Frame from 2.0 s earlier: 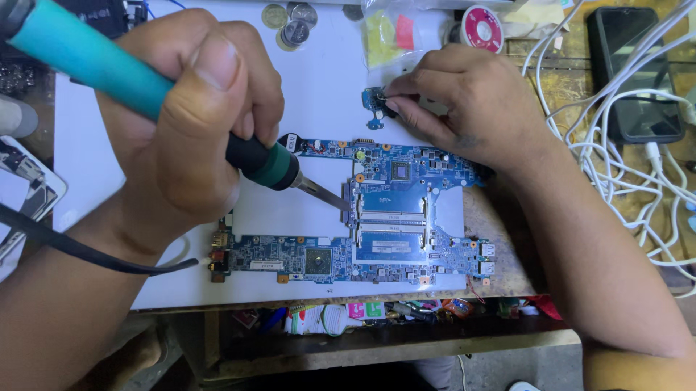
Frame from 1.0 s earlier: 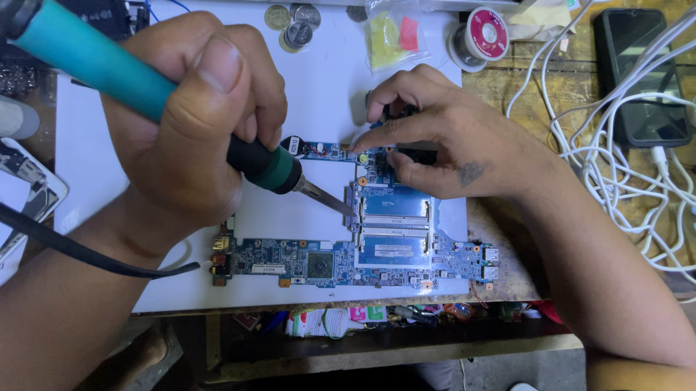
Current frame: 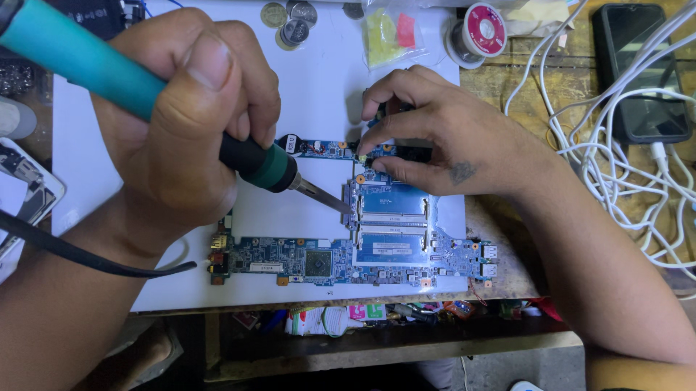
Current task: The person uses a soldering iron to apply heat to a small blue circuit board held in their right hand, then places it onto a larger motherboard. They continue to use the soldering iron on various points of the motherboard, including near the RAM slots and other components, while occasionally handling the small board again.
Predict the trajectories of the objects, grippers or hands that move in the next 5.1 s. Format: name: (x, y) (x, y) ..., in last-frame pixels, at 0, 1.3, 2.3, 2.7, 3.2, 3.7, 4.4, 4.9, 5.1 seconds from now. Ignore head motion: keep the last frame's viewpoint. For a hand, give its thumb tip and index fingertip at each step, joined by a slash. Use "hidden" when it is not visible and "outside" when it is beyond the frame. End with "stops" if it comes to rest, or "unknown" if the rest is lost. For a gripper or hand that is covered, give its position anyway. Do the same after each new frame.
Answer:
left hand: (217, 64)/(227, 133) (213, 64)/(222, 131) (210, 56)/(214, 133) (209, 55)/(217, 134) (203, 52)/(218, 134) (204, 48)/(232, 139) (196, 55)/(222, 138) (195, 53)/(226, 135) (196, 48)/(227, 135)
right hand: (389, 170)/(368, 155) (379, 166)/(368, 156) (374, 203)/(366, 189) (372, 207)/(366, 191) (371, 209)/(367, 193) (371, 207)/(365, 192) (370, 203)/(364, 188) stops

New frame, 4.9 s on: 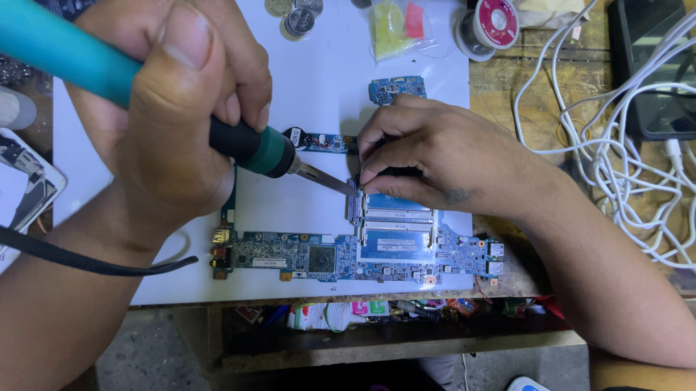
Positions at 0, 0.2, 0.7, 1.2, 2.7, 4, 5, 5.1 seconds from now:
left hand: (188, 38)/(223, 128) (189, 32)/(225, 128) (185, 38)/(223, 128) (184, 36)/(222, 126) (183, 43)/(206, 127) (196, 43)/(205, 111) (177, 21)/(203, 104) (184, 22)/(206, 104)
right hand: (372, 196)/(369, 180) (372, 196)/(369, 180) (373, 196)/(370, 179) (375, 197)/(370, 180) (385, 194)/(376, 180) (391, 187)/(378, 174) stops

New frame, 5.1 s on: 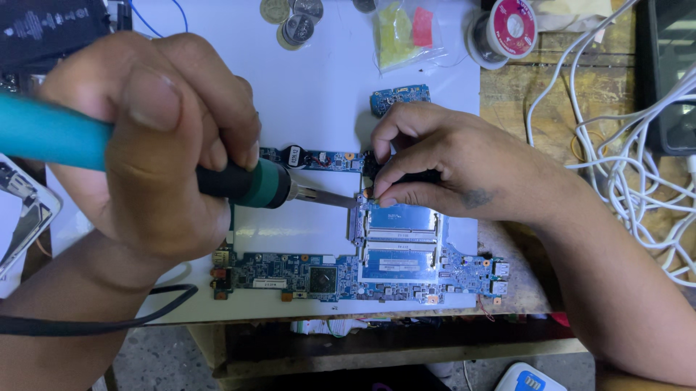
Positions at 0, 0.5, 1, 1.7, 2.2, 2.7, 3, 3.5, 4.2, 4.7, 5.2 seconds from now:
teal-handled soldering iron: (191, 174) (194, 172) (199, 177) (199, 172) (198, 159) (200, 164) (200, 163) (201, 162) (203, 167) (207, 171) (207, 128)
left hand: (166, 90)/(198, 143) (168, 88)/(199, 150) (176, 91)/(201, 159) (175, 87)/(205, 149) (179, 70)/(204, 136) (172, 78)/(213, 147) (169, 83)/(219, 151) (167, 88)/(227, 157) (173, 91)/(225, 163) (183, 93)/(209, 163) (183, 66)/(206, 130)

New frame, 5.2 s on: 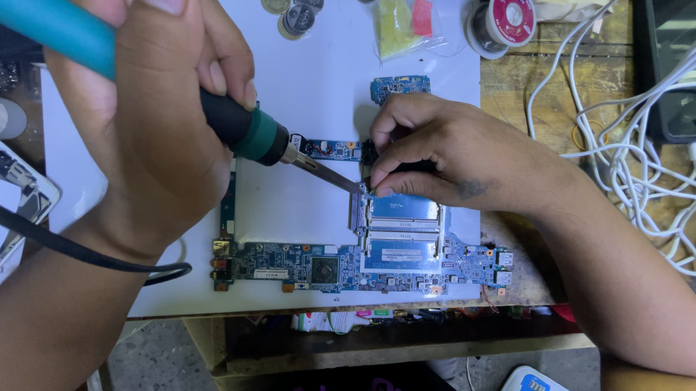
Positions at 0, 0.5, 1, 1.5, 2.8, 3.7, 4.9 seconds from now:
teal-handled soldering iron: (199, 104) (201, 113) (201, 95) (202, 105) (215, 95) (214, 93) (224, 77)
left hand: (173, 35)/(198, 110) (169, 30)/(191, 81) (186, 31)/(203, 63) (172, 28)/(198, 78) (191, 22)/(211, 90) (184, 42)/(206, 102) (174, 27)/(207, 76)
right hand: (385, 198)/(374, 183) (386, 198)/(375, 183) (386, 199)/(375, 182) (386, 199)/(375, 184) (389, 194)/(377, 178) (402, 166)/(393, 150) (399, 179)/(387, 159)

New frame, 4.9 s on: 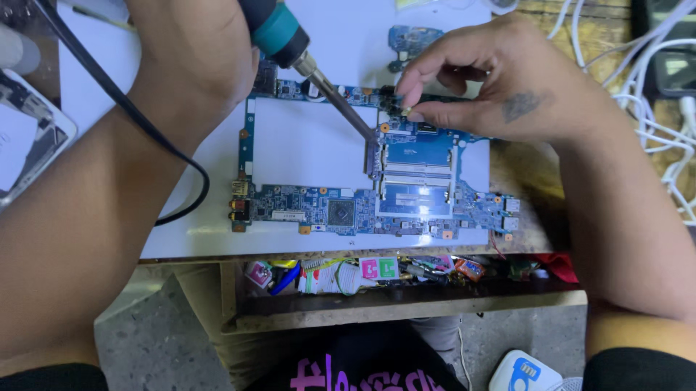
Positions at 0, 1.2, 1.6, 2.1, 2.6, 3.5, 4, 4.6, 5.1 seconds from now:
tiny round yellow-green piece: (406, 111) (398, 184) (396, 188) (393, 192) (382, 193) stops
right hand: (416, 116)/(405, 95) (409, 182)/(418, 173) (411, 193)/(419, 179) (403, 192)/(405, 173) (446, 144)/(456, 112) (440, 181)/(427, 163) (500, 83)/(500, 68) (527, 75)/(515, 68) (524, 72)/(514, 68)

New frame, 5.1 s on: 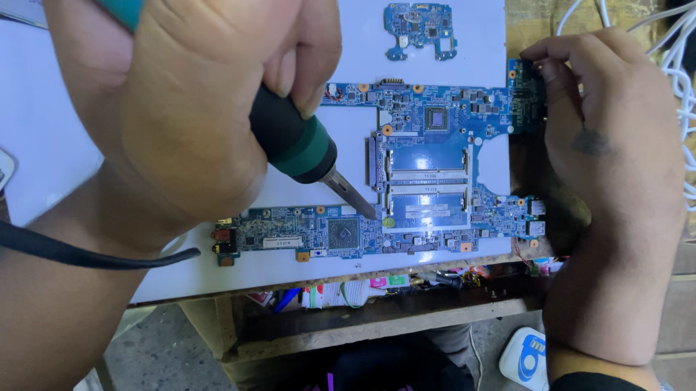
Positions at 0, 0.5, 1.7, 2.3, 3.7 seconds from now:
small blue circuit board: (420, 26) (420, 26) (408, 25) (409, 29) (405, 24)
right hand: (557, 73)/(544, 68) (543, 72)/(542, 48) (447, 62)/(423, 36) (440, 96)/(422, 45) (446, 77)/(421, 35)

